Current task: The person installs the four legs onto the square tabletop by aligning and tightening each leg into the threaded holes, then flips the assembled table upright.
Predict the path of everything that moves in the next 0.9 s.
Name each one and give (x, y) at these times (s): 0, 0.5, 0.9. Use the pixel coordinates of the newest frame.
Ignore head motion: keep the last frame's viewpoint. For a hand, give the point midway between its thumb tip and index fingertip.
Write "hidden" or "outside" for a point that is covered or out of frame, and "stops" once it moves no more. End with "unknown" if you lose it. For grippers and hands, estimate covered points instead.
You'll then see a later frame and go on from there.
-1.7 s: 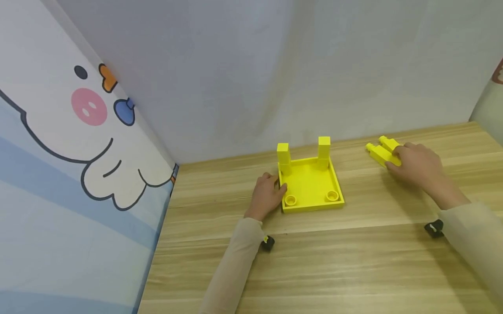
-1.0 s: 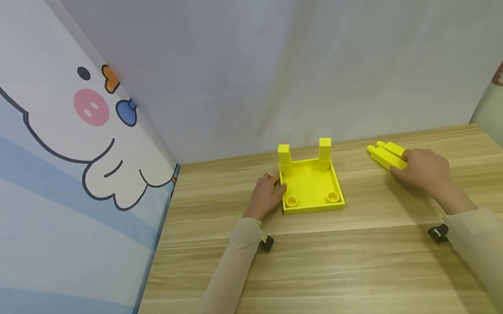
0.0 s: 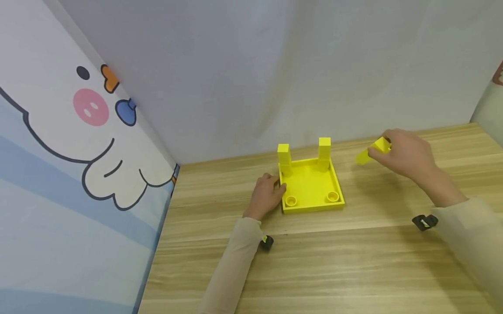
yellow square table leg: (373, 151) (353, 153) (334, 155)
right hand: (366, 150) (346, 151) (327, 152)

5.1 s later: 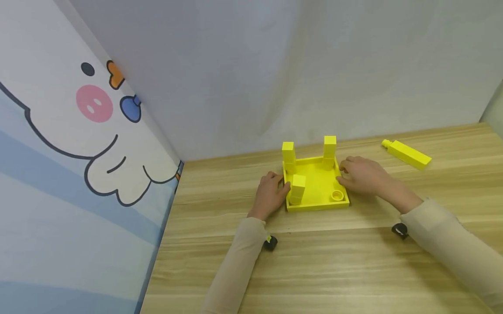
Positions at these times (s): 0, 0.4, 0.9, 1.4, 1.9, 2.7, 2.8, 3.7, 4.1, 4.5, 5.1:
left hand: (282, 178) (282, 177) (277, 174) (286, 171) (297, 179) (294, 175) stops

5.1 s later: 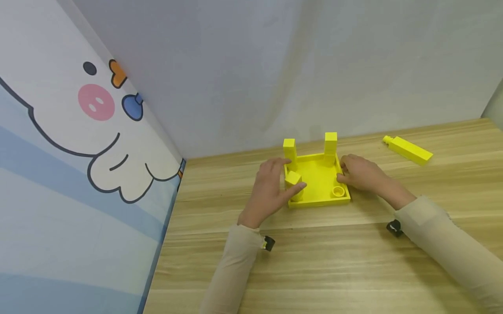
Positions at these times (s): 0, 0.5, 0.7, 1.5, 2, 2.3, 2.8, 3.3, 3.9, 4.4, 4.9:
left hand: (292, 173) (293, 174) (294, 175) (290, 177) (290, 177) (289, 177) (291, 173) (290, 174) (289, 177) (287, 182) (287, 182)

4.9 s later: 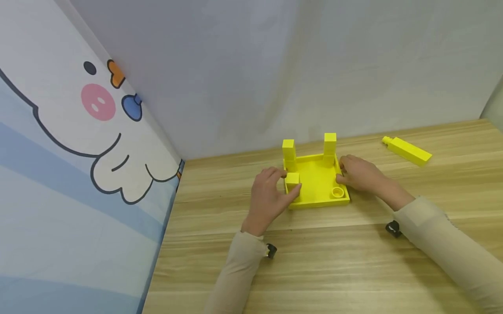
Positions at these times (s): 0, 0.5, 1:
left hand: (289, 181) (277, 170) (276, 172)

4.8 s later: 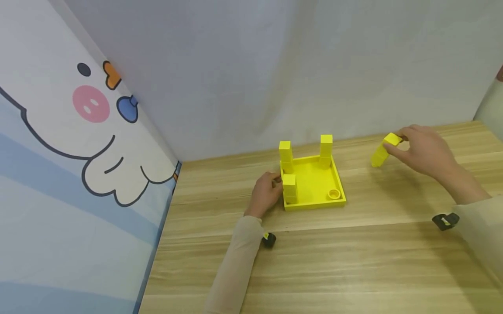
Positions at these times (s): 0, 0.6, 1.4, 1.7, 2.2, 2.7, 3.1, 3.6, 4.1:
yellow square table leg: (386, 150) (362, 156) (339, 178) (337, 181) (337, 181) (336, 182) (338, 181) (336, 183) (335, 186)
right hand: (378, 144) (355, 150) (333, 171) (329, 174) (329, 174) (333, 172) (337, 175) (332, 173) (335, 182)

